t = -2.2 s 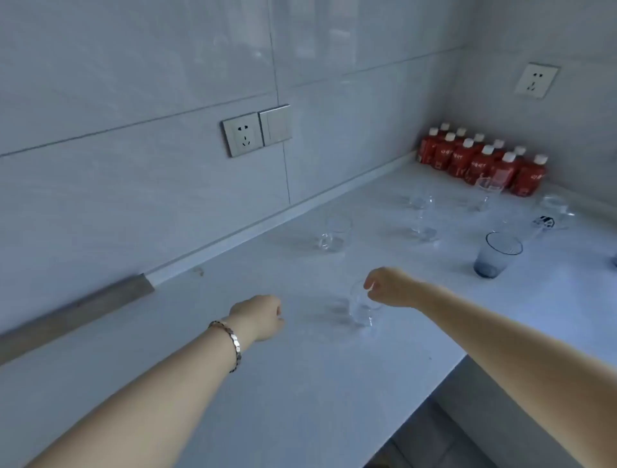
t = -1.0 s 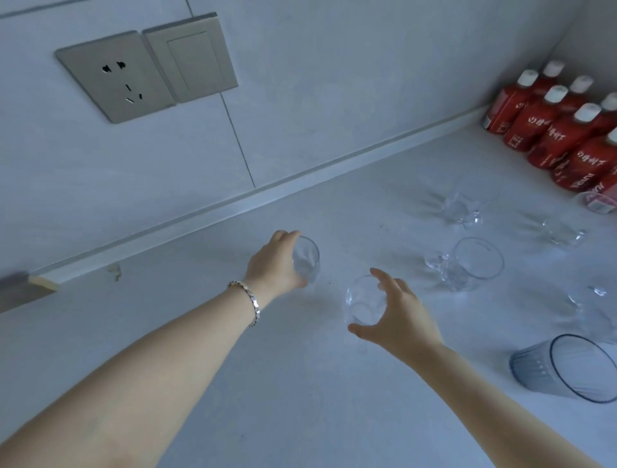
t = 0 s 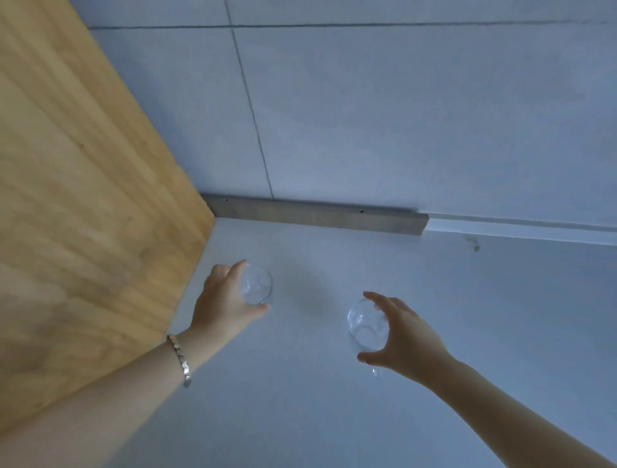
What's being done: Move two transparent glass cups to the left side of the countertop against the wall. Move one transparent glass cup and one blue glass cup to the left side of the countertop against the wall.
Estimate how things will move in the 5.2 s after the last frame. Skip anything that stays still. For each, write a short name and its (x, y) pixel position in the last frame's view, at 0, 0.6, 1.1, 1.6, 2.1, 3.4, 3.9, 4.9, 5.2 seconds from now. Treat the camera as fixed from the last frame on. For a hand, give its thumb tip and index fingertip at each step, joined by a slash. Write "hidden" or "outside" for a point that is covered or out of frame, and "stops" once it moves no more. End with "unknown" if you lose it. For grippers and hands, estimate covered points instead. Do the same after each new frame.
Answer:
clear glass mug: (255, 285) (217, 214) (217, 217) (217, 223) stops
clear glass mug: (368, 325) (272, 239) (255, 221) stops
clear glass mug: outside outside outside outside outside outside outside (310, 215) (304, 203)
blue ribbed glass cup: outside outside outside outside outside outside outside (390, 243) (362, 219)
left hand: (268, 308)/(248, 265) (232, 227)/(213, 205) (236, 227)/(210, 202) (291, 275)/(289, 274) (567, 363)/(561, 366) outside outside (325, 235)/(299, 218) (326, 230)/(295, 208)
right hand: (354, 357)/(361, 288) (258, 253)/(281, 215) (242, 234)/(267, 198) (348, 299)/(352, 291) outside outside outside (377, 291)/(380, 245) (366, 283)/(371, 241)

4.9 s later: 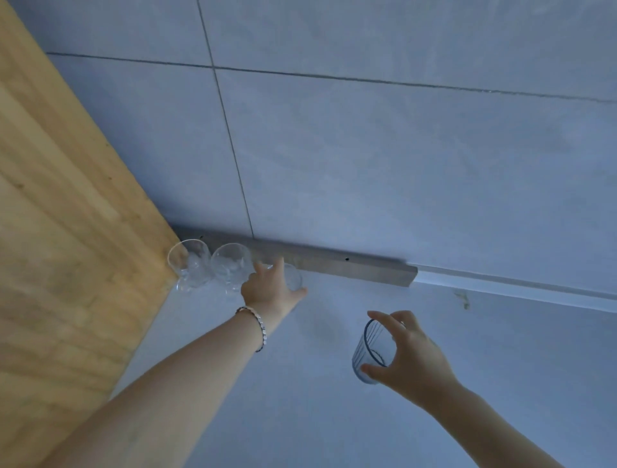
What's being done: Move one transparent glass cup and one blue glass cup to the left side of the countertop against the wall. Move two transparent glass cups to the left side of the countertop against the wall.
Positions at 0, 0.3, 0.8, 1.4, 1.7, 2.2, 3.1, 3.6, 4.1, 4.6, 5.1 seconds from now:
clear glass mug: (287, 280) (287, 272) (285, 269) stops
blue ribbed glass cup: (376, 351) (365, 339) (328, 281) (326, 276) stops
clear glass mug: outside outside outside outside outside outside outside outside outside outside (336, 371)
clear glass mug: outside outside outside outside outside outside outside outside outside outside (452, 361)
left hand: (308, 288)/(280, 265) (309, 281)/(278, 252) (290, 280)/(281, 241) (345, 371)/(356, 333) (424, 389)/(419, 380) outside outside outside outside outside (355, 409)/(337, 340)
right hand: (360, 365)/(366, 307) (349, 352)/(357, 300) (315, 290)/(329, 254) (425, 382)/(428, 364) (492, 424)/(486, 402) outside outside outside outside outside (435, 375)/(448, 330)

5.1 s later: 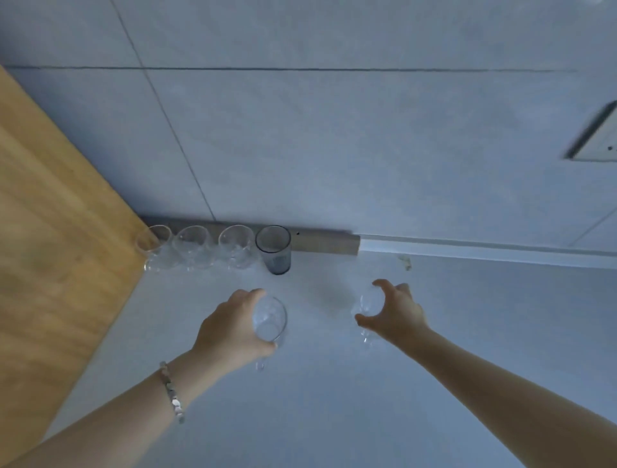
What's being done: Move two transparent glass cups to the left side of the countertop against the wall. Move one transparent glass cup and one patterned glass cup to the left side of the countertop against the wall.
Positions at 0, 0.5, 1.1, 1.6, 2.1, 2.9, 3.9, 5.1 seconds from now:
clear glass mug: (269, 319) (224, 323) (177, 354) (127, 297) (131, 289) stops
clear glass mug: (371, 305) (310, 252) stops
left hand: (277, 343)/(268, 292) (221, 339)/(213, 291) (174, 384)/(166, 337) (113, 318)/(120, 281) (133, 309)/(134, 259) outside outside outside
right hand: (355, 316)/(372, 281) (292, 257)/(317, 234) (306, 330)/(305, 315) (237, 345)/(243, 334) (253, 373)/(264, 362) outside outside outside

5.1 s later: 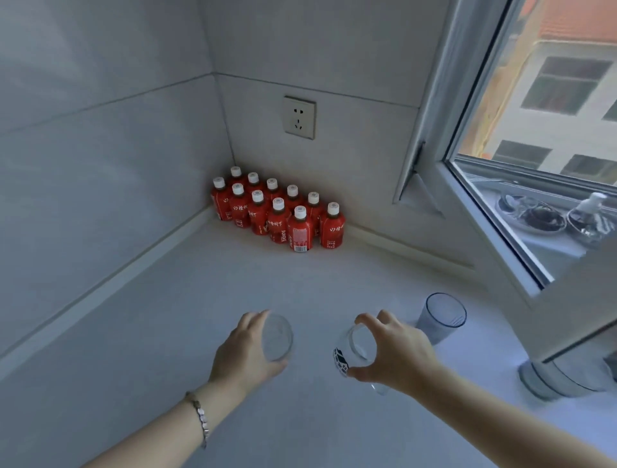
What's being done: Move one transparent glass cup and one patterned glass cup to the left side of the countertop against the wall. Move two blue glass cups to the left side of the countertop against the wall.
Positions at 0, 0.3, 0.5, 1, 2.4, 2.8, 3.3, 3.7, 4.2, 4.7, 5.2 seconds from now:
clear glass mug: (276, 338) outside outside hidden hidden hidden hidden hidden hidden hidden hidden
glass mug with black pattern: (357, 352) outside outside hidden hidden hidden hidden hidden hidden hidden hidden
blue ribbed glass cup: (441, 317) (441, 317) (441, 317) (441, 317) (441, 317) (441, 317) (441, 317) (441, 317) (441, 317) (439, 316) (453, 377)
left hand: (291, 356)/(268, 306) outside outside unknown
right hand: (343, 366)/(351, 312) outside/(297, 456) outside unknown

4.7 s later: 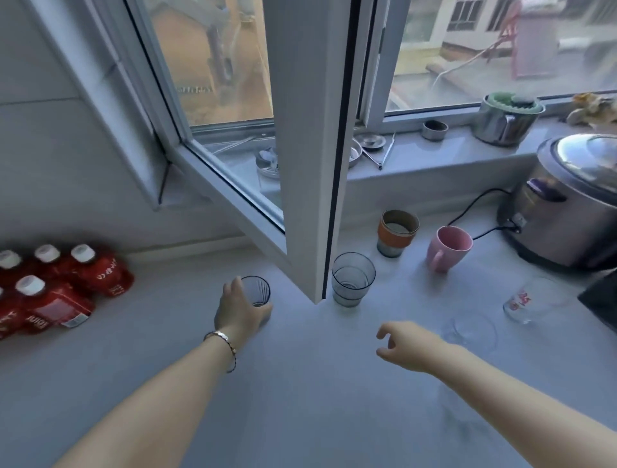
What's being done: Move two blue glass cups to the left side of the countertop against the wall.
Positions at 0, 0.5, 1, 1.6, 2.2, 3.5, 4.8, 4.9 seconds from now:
blue ribbed glass cup: (255, 297) (281, 350) (275, 446) hidden hidden hidden hidden hidden
blue-grey banded glass cup: (352, 279) (347, 278) (354, 329) outside hidden hidden hidden hidden
left hand: (273, 300)/(237, 276) (311, 356)/(268, 327) (320, 448)/(252, 428) unknown
right hand: (376, 346)/(377, 331) (344, 299)/(349, 241) (374, 359)/(346, 303) unknown

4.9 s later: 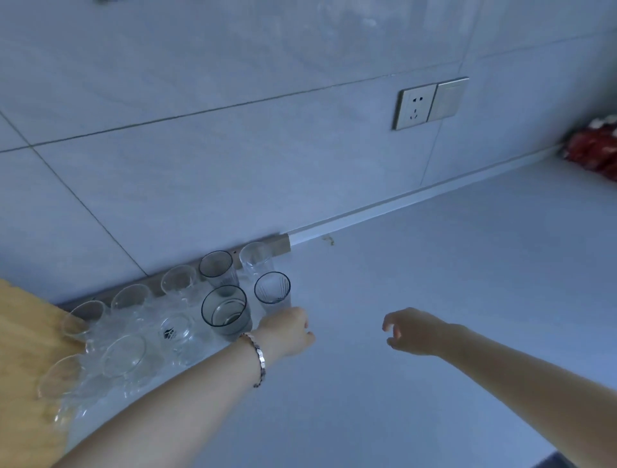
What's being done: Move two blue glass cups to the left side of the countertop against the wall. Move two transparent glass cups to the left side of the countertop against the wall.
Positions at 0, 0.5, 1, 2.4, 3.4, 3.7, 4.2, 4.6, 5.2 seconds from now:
clear glass mug: outside outside outside outside outside outside outside outside (79, 448)
clear glass cup with spout: outside outside outside outside outside outside (336, 402) (242, 403) (131, 433)
left hand: (312, 330)/(306, 323) (571, 362)/(571, 367) outside outside outside outside outside outside/(58, 459) outside/(60, 419)
right hand: (387, 334)/(383, 325) outside outside outside outside outside (349, 463)/(315, 379) (229, 453)/(220, 381) outside/(128, 400)

